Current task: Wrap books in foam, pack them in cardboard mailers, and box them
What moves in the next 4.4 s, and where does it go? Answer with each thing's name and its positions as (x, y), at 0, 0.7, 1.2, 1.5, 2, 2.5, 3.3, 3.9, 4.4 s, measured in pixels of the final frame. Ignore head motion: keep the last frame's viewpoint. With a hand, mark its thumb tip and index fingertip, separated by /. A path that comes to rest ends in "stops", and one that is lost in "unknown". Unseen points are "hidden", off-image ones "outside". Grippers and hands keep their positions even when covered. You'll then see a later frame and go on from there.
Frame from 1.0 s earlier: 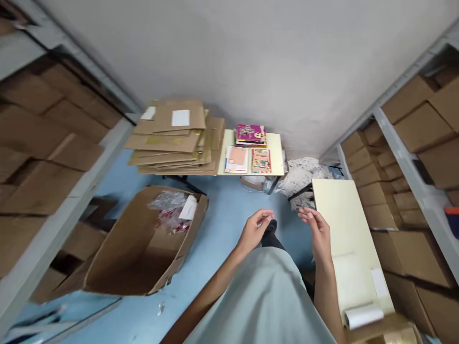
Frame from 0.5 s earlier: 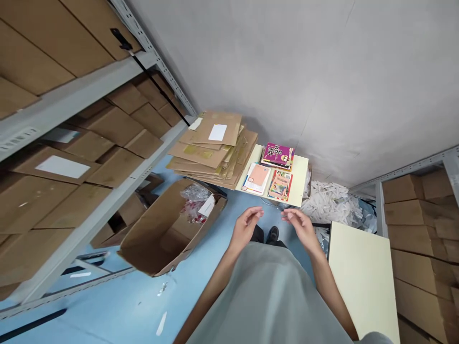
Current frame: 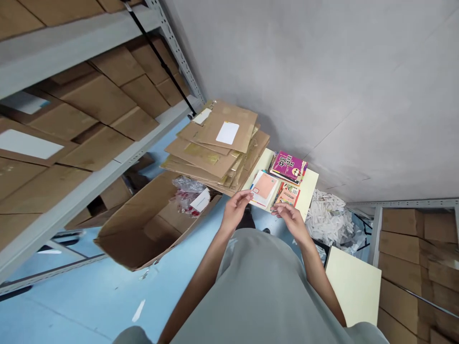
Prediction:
flat cardboard mailer with white label: (226, 129) (223, 128) (210, 127) (187, 122) (194, 139) (207, 148) stops
magenta cartoon book: (288, 165) (288, 165) (288, 165) (288, 165) (288, 165) (288, 165) (286, 169) (289, 172) (281, 177)
left hand: (252, 195)/(251, 192) (215, 150)/(214, 154) (212, 149)/(212, 152) (183, 152)/(183, 157) (188, 153)/(188, 156) (205, 174)/(198, 178) (273, 174)/(273, 168) (279, 179)/(279, 176) (272, 182)/(270, 178)
right hand: (277, 207)/(272, 207) (239, 146)/(241, 149) (219, 143)/(229, 149) (193, 151)/(202, 150) (204, 166)/(219, 155) (225, 175)/(228, 172) (297, 182)/(297, 182) (301, 177)/(303, 178) (288, 183)/(290, 187)

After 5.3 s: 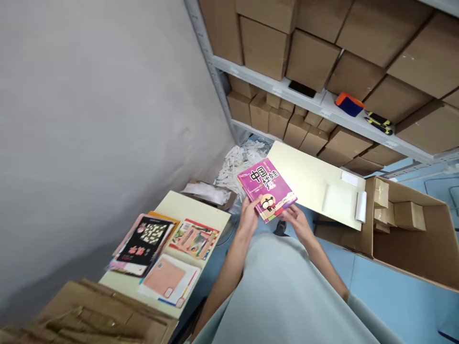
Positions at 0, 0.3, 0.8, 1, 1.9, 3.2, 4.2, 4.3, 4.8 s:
magenta cartoon book: (266, 189) (305, 174) (313, 155) (311, 144) (300, 138) (300, 145) (308, 152) (306, 151) (305, 148)
left hand: (262, 195)/(259, 191) (296, 177)/(291, 176) (306, 157)/(303, 160) (306, 151)/(303, 152) (289, 142)/(292, 150) (292, 153)/(290, 160) (293, 157)/(294, 163) (294, 155)/(295, 160) (303, 174)/(306, 165)
right hand: (282, 212)/(280, 206) (322, 189)/(318, 184) (323, 171)/(324, 167) (309, 160)/(312, 154) (308, 139)/(307, 147) (314, 151)/(314, 152) (315, 155)/(308, 160) (315, 156)/(312, 158) (302, 155)/(301, 160)

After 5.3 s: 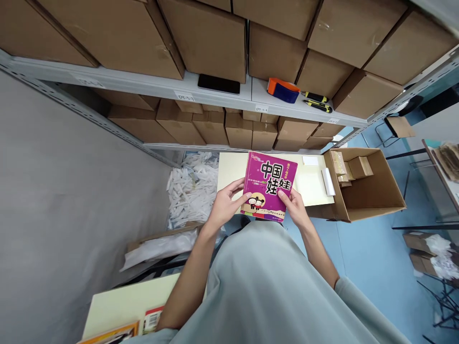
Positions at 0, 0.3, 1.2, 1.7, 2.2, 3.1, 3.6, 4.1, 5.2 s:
magenta cartoon book: (268, 186) (263, 198) (258, 188) (301, 194) (273, 179) (229, 162) stops
translucent foam sheet: hidden hidden hidden hidden hidden hidden (313, 181) (314, 180) (270, 182)
left hand: (252, 193)/(248, 179) (247, 189)/(246, 188) (242, 180)/(243, 186) (290, 195)/(290, 198) (263, 183)/(265, 180) (268, 182)/(268, 181) (298, 192)/(297, 189) (294, 187)/(293, 187) (228, 190)/(228, 189)
right hand: (278, 191)/(273, 188) (274, 200)/(271, 190) (281, 178)/(266, 190) (306, 192)/(309, 185) (280, 175)/(282, 168) (284, 188)/(282, 187) (326, 190)/(326, 189) (322, 183)/(327, 177) (319, 189)/(324, 184)

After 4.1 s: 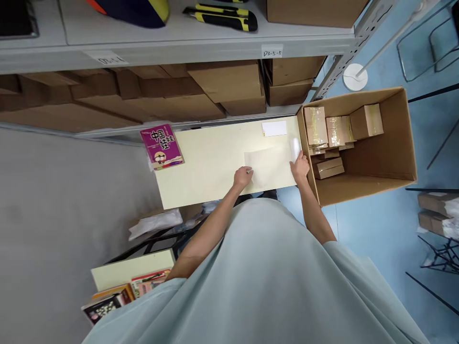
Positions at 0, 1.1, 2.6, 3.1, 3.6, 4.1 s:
magenta cartoon book: (161, 146) (161, 146) (164, 132) (180, 187) stops
white foam roll: (296, 150) (289, 158) (283, 165) stops
translucent foam sheet: (267, 167) (192, 181) (177, 180) (177, 180) (185, 183) (173, 184)
left hand: (251, 172)/(252, 170) (160, 187)/(162, 184) (152, 141)/(150, 139) (167, 196)/(171, 192) (167, 194)/(168, 190) (158, 194)/(158, 196)
right hand: (292, 163)/(301, 152) (285, 172)/(295, 164) (167, 156)/(176, 153) (176, 188)/(188, 185) (192, 186)/(197, 181) (187, 194)/(194, 183)

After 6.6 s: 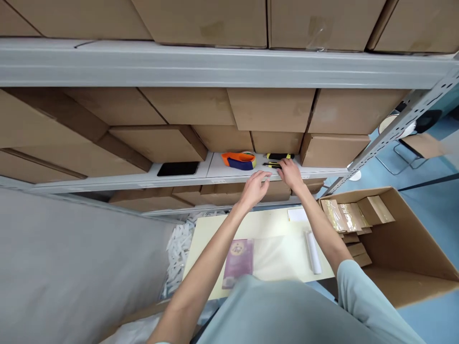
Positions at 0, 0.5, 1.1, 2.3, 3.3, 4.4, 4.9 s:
translucent foam sheet: (242, 262) (242, 262) (244, 259) (240, 265) (237, 270) (243, 259) (236, 260)
black and yellow utility knife: (274, 165) (282, 191) (285, 257) (265, 263) (284, 233) hidden hidden
left hand: (268, 180)/(273, 177) (255, 234)/(260, 228) (258, 252)/(259, 243) (258, 256)/(261, 247) (261, 227)/(267, 220) (257, 267)/(258, 253) (249, 267)/(250, 252)
right hand: (279, 169)/(276, 164) (284, 201)/(283, 191) (282, 260)/(285, 254) (262, 272)/(262, 258) (284, 241)/(284, 229) (268, 260)/(267, 261) (269, 261)/(268, 261)

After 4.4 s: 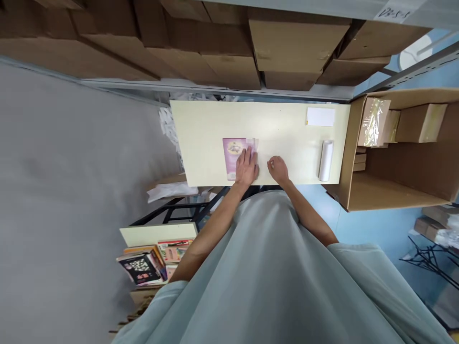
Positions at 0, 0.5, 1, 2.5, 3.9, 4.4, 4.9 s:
magenta cartoon book: (240, 159) (231, 158) (230, 161) (107, 243) (193, 179) (176, 150) (160, 133)
translucent foam sheet: (242, 159) (233, 158) (232, 161) (107, 243) (194, 182) (176, 150) (160, 133)
left hand: (258, 167)/(258, 154) (248, 166)/(249, 152) (229, 162)/(222, 160) (187, 189)/(127, 151) (172, 170)/(194, 159) unknown
right hand: (270, 162)/(269, 162) (271, 163)/(270, 162) (246, 166)/(248, 168) (202, 192)/(203, 180) (227, 157)/(227, 162) (202, 161)/(208, 154) (192, 145)/(201, 140)

